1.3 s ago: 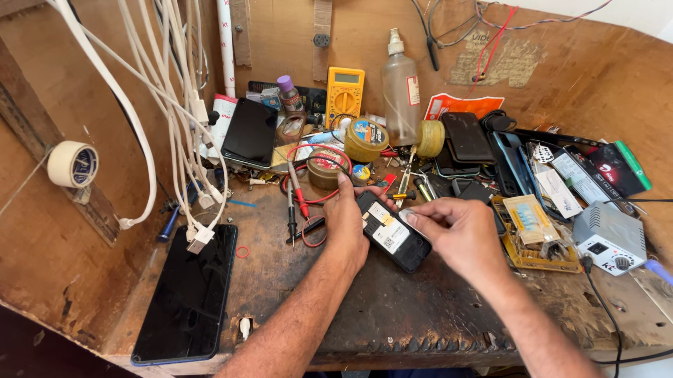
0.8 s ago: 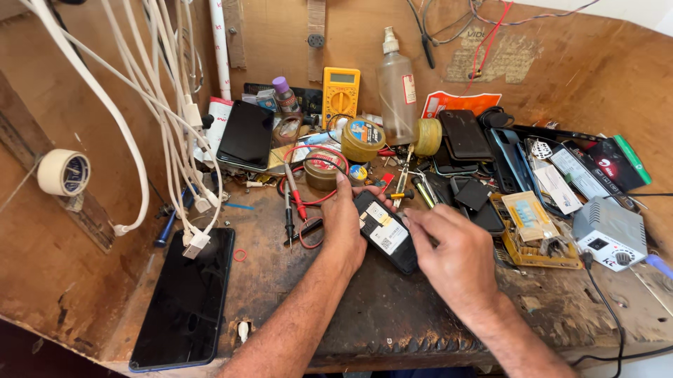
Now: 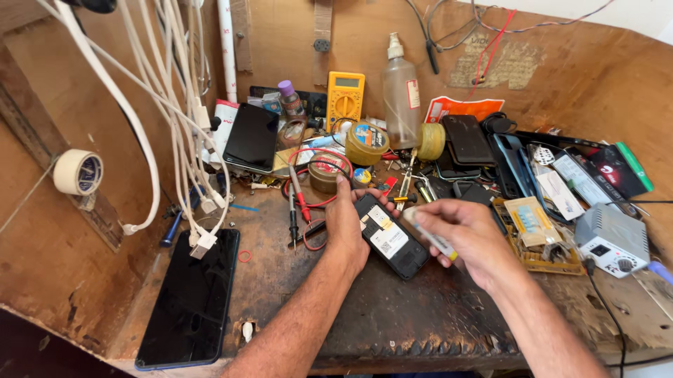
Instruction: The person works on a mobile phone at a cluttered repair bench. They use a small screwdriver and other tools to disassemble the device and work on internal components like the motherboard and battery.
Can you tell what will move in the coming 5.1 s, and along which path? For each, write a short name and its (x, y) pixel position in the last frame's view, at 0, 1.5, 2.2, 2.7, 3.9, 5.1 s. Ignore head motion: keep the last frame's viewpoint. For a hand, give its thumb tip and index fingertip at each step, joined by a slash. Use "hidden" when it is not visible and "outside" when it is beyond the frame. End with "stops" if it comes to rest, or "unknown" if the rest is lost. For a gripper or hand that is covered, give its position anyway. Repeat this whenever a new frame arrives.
black phone rear housing with white label: (390, 235) (402, 207) (406, 209) (406, 208) hidden hidden
phone motherboard with screen: hidden hidden hidden hidden (422, 228) (433, 206)
flat metal pry tool with yellow band: (432, 237) (440, 250) (431, 251) (435, 251) (455, 256) (456, 265)
left hand: (338, 176)/(375, 192) (387, 199)/(405, 180) (390, 199)/(406, 180) (387, 200)/(400, 179) (419, 210)/(409, 179) (487, 184)/(475, 184)
right hand: (420, 219)/(414, 216) (404, 252)/(417, 229) (400, 253)/(411, 233) (405, 252)/(415, 231) (427, 222)/(421, 227) (442, 226)/(443, 228)

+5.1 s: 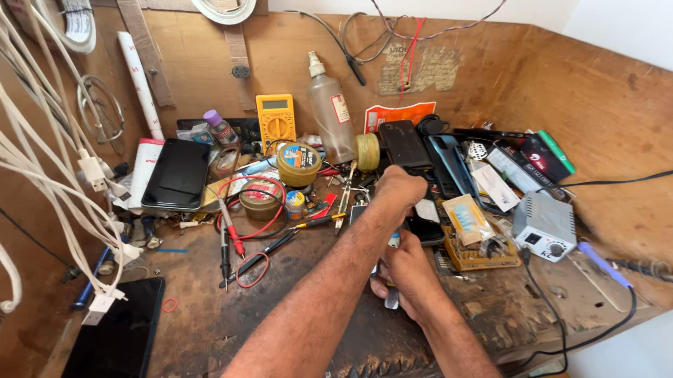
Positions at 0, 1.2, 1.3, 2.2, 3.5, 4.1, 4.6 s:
phone motherboard with screen: (363, 218) (359, 235) (356, 235) (343, 231) (342, 233) (336, 232) (332, 232)
flat metal pry tool with yellow band: (392, 275) (395, 252) (396, 252) (365, 219) (349, 210) (370, 238) (366, 239)
left hand: (418, 184)/(409, 185) (344, 225)/(342, 205) (342, 224)/(342, 205) (327, 218)/(325, 203) (325, 217)/(323, 202) (320, 205)/(329, 193) (327, 207)/(328, 195)
right hand: (373, 238)/(377, 238) (366, 229)/(371, 232) (361, 223)/(364, 232) (367, 225)/(367, 212) (351, 216)/(352, 208) (350, 217)/(350, 214) (344, 218)/(344, 214)

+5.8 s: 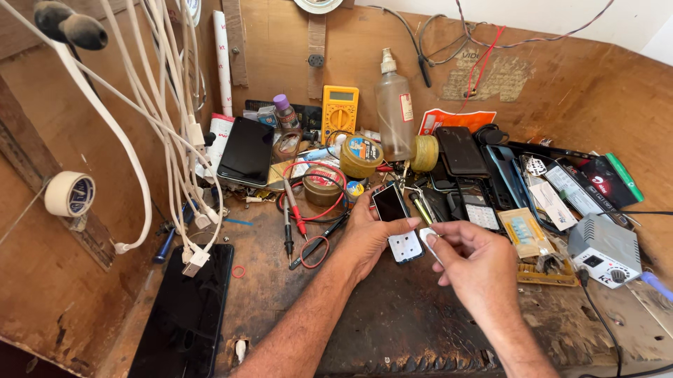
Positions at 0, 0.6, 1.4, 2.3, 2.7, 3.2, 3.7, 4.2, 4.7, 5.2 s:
black phone rear housing with white label: hidden hidden hidden (410, 221) (412, 221) (422, 218) (423, 216) (426, 216) (429, 215) (466, 214)
phone motherboard with screen: (397, 223) (396, 222) (394, 222) (384, 231) (385, 228) (389, 223) (391, 220) (391, 221) stops
flat metal pry tool with yellow band: (430, 240) (432, 240) (440, 260) (455, 258) (458, 251) (464, 240) (466, 240) (469, 238) (474, 239) (511, 223)
left hand: (414, 223)/(389, 189) (415, 223)/(385, 188) (409, 227)/(388, 185) (380, 196)/(399, 194) (367, 187)/(394, 185) (373, 186)/(398, 181) (378, 185)/(400, 176) (378, 186)/(401, 184) (377, 186)/(398, 187) (366, 188)/(393, 193)
right hand: (432, 241)/(432, 230) (424, 237)/(425, 224) (424, 241)/(422, 235) (423, 229)/(424, 238) (429, 229)/(429, 237) (438, 228)/(437, 235) (439, 228)/(438, 231) (441, 227)/(441, 230) (449, 226)/(450, 229) (483, 210)/(500, 210)

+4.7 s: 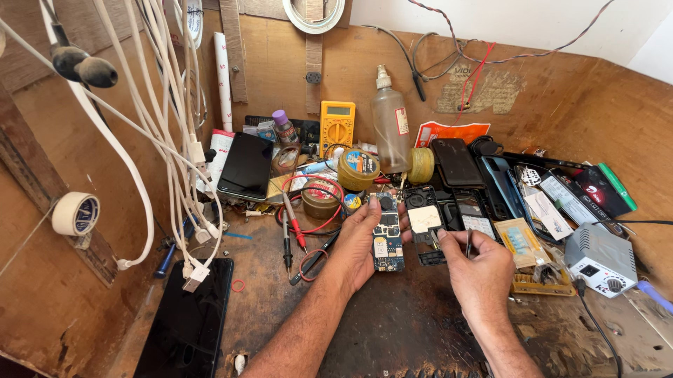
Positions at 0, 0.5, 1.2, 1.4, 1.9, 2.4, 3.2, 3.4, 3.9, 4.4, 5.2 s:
black phone rear housing with white label: (425, 226) (462, 224) (442, 218) stops
flat metal pry tool with yellow band: (469, 249) (505, 233) (420, 274) (419, 275) (435, 272) (442, 270) (466, 291) (466, 291) (467, 291) (468, 288) (458, 270)
right hand: (444, 237)/(446, 239) (478, 220)/(495, 220) (393, 278)/(400, 267) (391, 279)/(398, 268) (407, 274)/(412, 265) (412, 269)/(416, 265) (444, 253)/(442, 260) (445, 253)/(444, 261) (445, 254)/(442, 260) (450, 249)/(443, 255) (430, 246)/(431, 243)

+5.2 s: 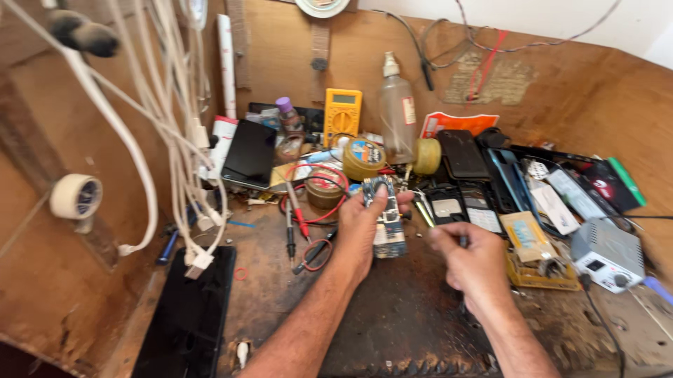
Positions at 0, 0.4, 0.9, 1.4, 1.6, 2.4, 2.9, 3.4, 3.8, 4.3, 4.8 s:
phone motherboard with screen: (385, 217) (389, 216) (382, 252) (382, 255) (383, 255) (379, 255) stops
flat metal pry tool with yellow band: (464, 262) (469, 265) (507, 253) (481, 225) (474, 210) (447, 202) (430, 197) stops
small black and yellow screwdriver: hidden hidden (384, 218) (384, 218) (384, 218) (384, 218) (384, 218) (377, 222) (400, 220) (415, 202) (438, 193)
small solder paste jar: (353, 193) (353, 193) (353, 193) (353, 193) (353, 193) (353, 193) (353, 193) (353, 193) (353, 193) (363, 191) (374, 188)
small yellow and blue jar lid: (353, 189) (353, 189) (353, 189) (353, 189) (353, 189) (353, 189) (353, 189) (353, 189) (353, 189) (363, 186) (374, 182)
slim green-handled tool: (424, 212) (424, 212) (424, 212) (435, 214) (438, 217) hidden hidden hidden hidden hidden hidden
left hand: (382, 187)/(396, 190) (386, 190)/(391, 188) (368, 234)/(368, 218) (385, 274)/(378, 237) (385, 272)/(381, 235) (381, 272)/(379, 235) (381, 267)/(373, 235) (384, 269)/(370, 242) (386, 269)/(370, 243) (366, 212)/(358, 185) (383, 197)/(371, 171)
right hand: (435, 238)/(435, 235) (408, 235)/(411, 234) (434, 213)/(437, 225) (420, 227)/(423, 219) (418, 217)/(425, 200) (397, 204)/(402, 176) (421, 201)/(420, 187) (393, 227)/(395, 217) (414, 227)/(417, 223) (426, 215)/(417, 203) (446, 208)/(428, 202)

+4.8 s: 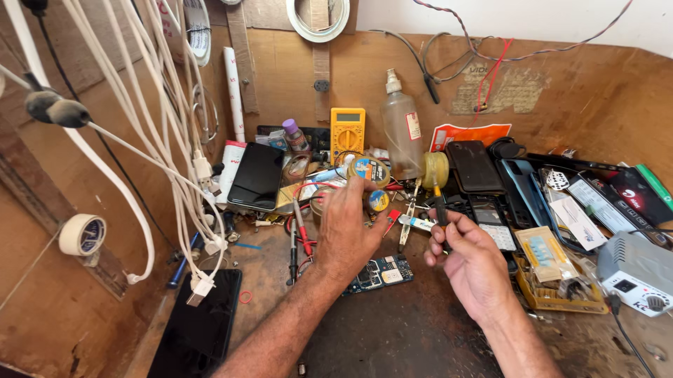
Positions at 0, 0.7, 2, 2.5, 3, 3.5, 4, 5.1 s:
small black and yellow screwdriver: (441, 210) (398, 217) (401, 230) (392, 230) (405, 236) (432, 245) (454, 279) (455, 286)
small solder paste jar: (377, 206) (374, 215) (381, 224) (380, 224) (379, 218) (381, 218) (378, 229) (376, 227)
small yellow and blue jar lid: (377, 200) (377, 214) hidden hidden (416, 252) stops
left hand: (384, 215)/(371, 190) (376, 225)/(366, 170) (372, 230)/(386, 207) (373, 229)/(388, 205) (371, 223)/(380, 203) (384, 231)/(381, 205) (386, 239)/(386, 206) (387, 287)/(377, 230)
right hand: (451, 225)/(433, 218) (382, 225)/(392, 212) (404, 243)/(402, 225) (396, 241)/(396, 227) (417, 239)/(414, 245) (446, 249)/(436, 252) (451, 281)/(445, 273) (447, 285)/(450, 273)

